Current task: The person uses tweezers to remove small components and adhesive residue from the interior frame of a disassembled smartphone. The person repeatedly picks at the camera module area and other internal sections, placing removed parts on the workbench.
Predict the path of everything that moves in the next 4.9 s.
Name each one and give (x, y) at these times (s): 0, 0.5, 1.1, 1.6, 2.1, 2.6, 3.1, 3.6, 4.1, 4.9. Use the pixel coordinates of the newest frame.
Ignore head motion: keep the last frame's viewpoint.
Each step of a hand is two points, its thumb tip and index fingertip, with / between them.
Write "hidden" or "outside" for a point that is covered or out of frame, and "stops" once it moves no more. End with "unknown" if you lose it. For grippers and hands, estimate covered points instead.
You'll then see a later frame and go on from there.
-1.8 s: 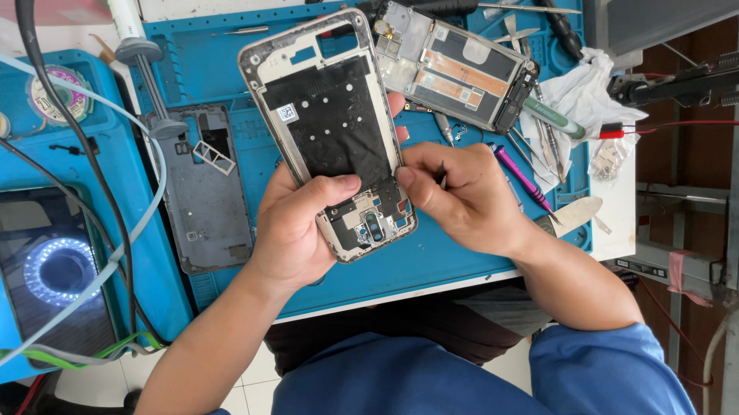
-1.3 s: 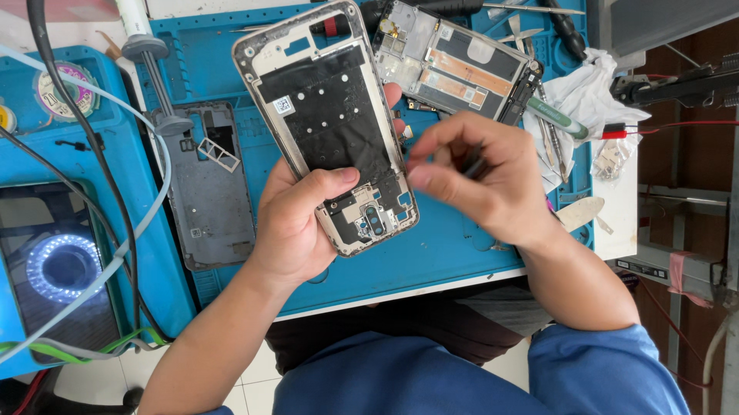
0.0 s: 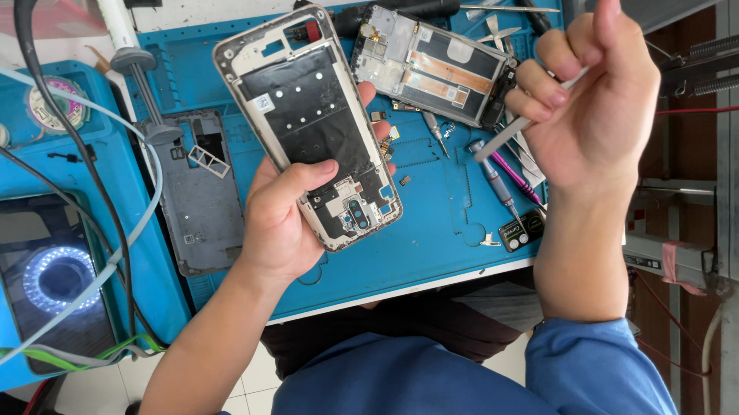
smartphone interior frame with camera lens cover: (308, 128) (321, 147) (337, 162) (343, 167) (350, 172) (354, 177) (365, 203) (368, 208) (366, 203) (362, 197)
metal tweezers: (529, 116) (498, 105) (383, 199) (385, 199) (386, 197) (393, 201) (412, 188) (415, 194) (412, 192) (394, 203)
left hand: (335, 171)/(347, 97) (263, 131)/(355, 101) (316, 149)/(360, 126) (314, 138)/(371, 132) (335, 134)/(378, 151) (343, 140)/(381, 154) (378, 159)/(412, 183) (386, 163)/(411, 196) (382, 159)/(402, 191) (372, 152)/(398, 178)
right hand: (590, 30)/(592, 69) (506, 90)/(473, 55) (385, 214)/(363, 203) (383, 209)/(362, 200) (393, 213)/(367, 200) (400, 217)/(367, 203) (433, 187)/(374, 193) (422, 206)/(390, 210) (423, 190)/(381, 204) (411, 209)/(383, 195)

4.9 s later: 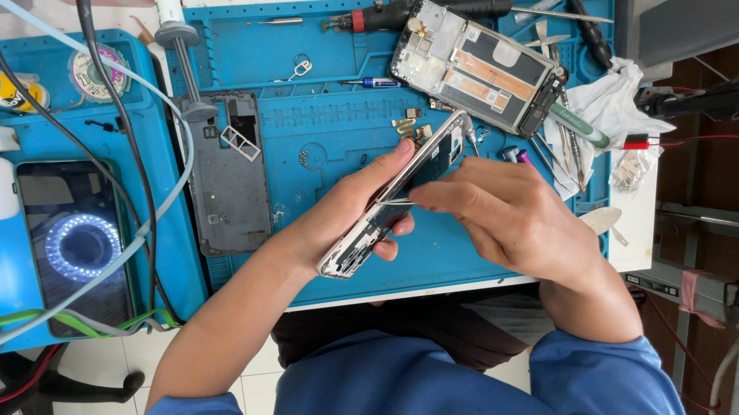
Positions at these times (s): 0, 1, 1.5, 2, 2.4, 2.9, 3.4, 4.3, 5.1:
smartphone interior frame with camera lens cover: (395, 195) (379, 161) (378, 161) (378, 159) (378, 149) (334, 120) (368, 98) (416, 223) (407, 208)
metal tweezers: (431, 204) (501, 188) (507, 190) (518, 173) (540, 178) (468, 202) (526, 154) (512, 162) (499, 165)
left hand: (411, 149)/(433, 179) (371, 141)/(405, 133) (365, 140)/(407, 136) (338, 130)/(422, 136) (323, 120)/(427, 116) (262, 115)/(373, 65) (399, 170)/(405, 223) (435, 227)/(436, 216) (429, 200)/(441, 178)
right hand: (447, 212)/(420, 194) (466, 179)/(449, 173) (472, 171)/(456, 169) (457, 169)/(487, 166) (500, 143)/(523, 191) (415, 219)/(426, 190) (505, 127)/(489, 107) (467, 177)/(455, 146) (469, 170)/(460, 158)

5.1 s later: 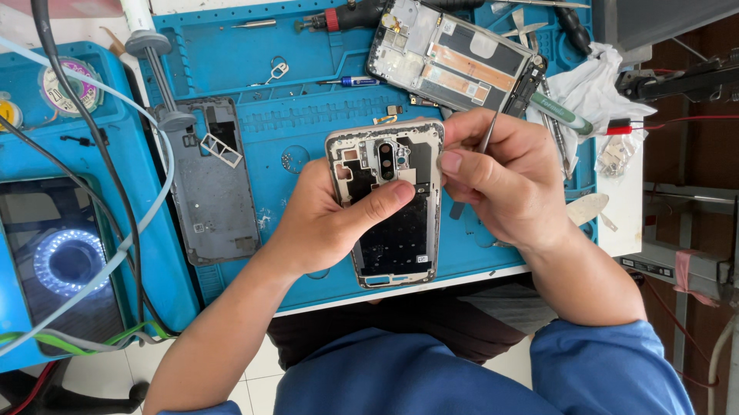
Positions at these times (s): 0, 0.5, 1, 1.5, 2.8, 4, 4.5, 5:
smartphone interior frame with camera lens cover: (389, 204) (392, 196) (402, 190) (400, 189) (407, 194) (403, 189) (402, 191) (409, 197)
metal tweezers: (479, 156) (473, 150) (479, 141) (478, 141) (481, 144) (461, 169) hidden hidden
left hand: (410, 195)/(422, 172) (410, 189)/(422, 140) (421, 197)/(428, 177) (420, 193)/(429, 160) (425, 202)/(432, 182) (420, 193)/(419, 190) (420, 193)/(424, 186) (428, 202)/(437, 175)
right hand: (450, 163)/(440, 151) (447, 169)/(435, 152) (453, 157)/(445, 154) (451, 160)/(441, 151) (458, 156)/(454, 157) (452, 153)/(448, 151) (458, 157)/(446, 147) (457, 145)/(456, 165)

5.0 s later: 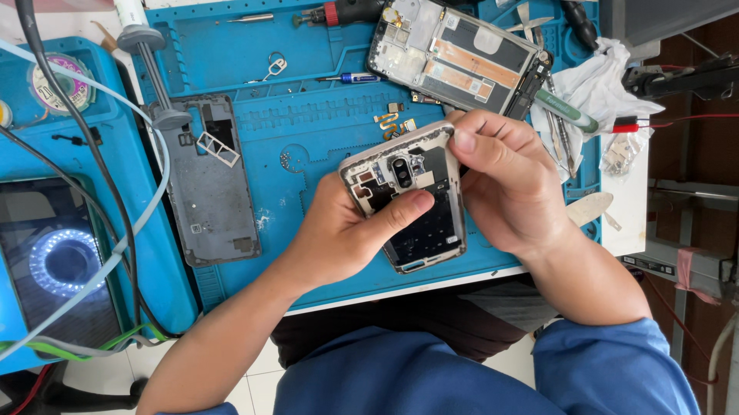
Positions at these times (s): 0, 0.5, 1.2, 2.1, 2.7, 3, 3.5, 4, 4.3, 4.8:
smartphone interior frame with camera lens cover: (410, 197) (415, 201) (413, 223) (416, 222) (428, 200) (416, 183) (408, 173) (407, 176) (410, 182) (408, 192)
metal tweezers: hidden hidden (464, 150) (464, 149) (543, 112) (497, 142) (473, 163) (463, 167) stops
left hand: (429, 202)/(439, 174) (431, 211)/(435, 163) (408, 191)/(414, 153) (422, 206)/(426, 160) (391, 182)/(383, 155) (391, 180)/(380, 157) (389, 173)/(371, 171) (401, 172)/(367, 178) (400, 173)/(366, 183) (398, 176)/(381, 175)
right hand: (460, 143)/(458, 164) (453, 156)/(458, 163) (438, 169)/(422, 172) (440, 172)/(453, 184) (527, 117)/(525, 43) (499, 148)/(488, 108) (465, 178)/(431, 156) (453, 177)/(419, 160) (446, 180)/(415, 165) (443, 183)/(411, 165)

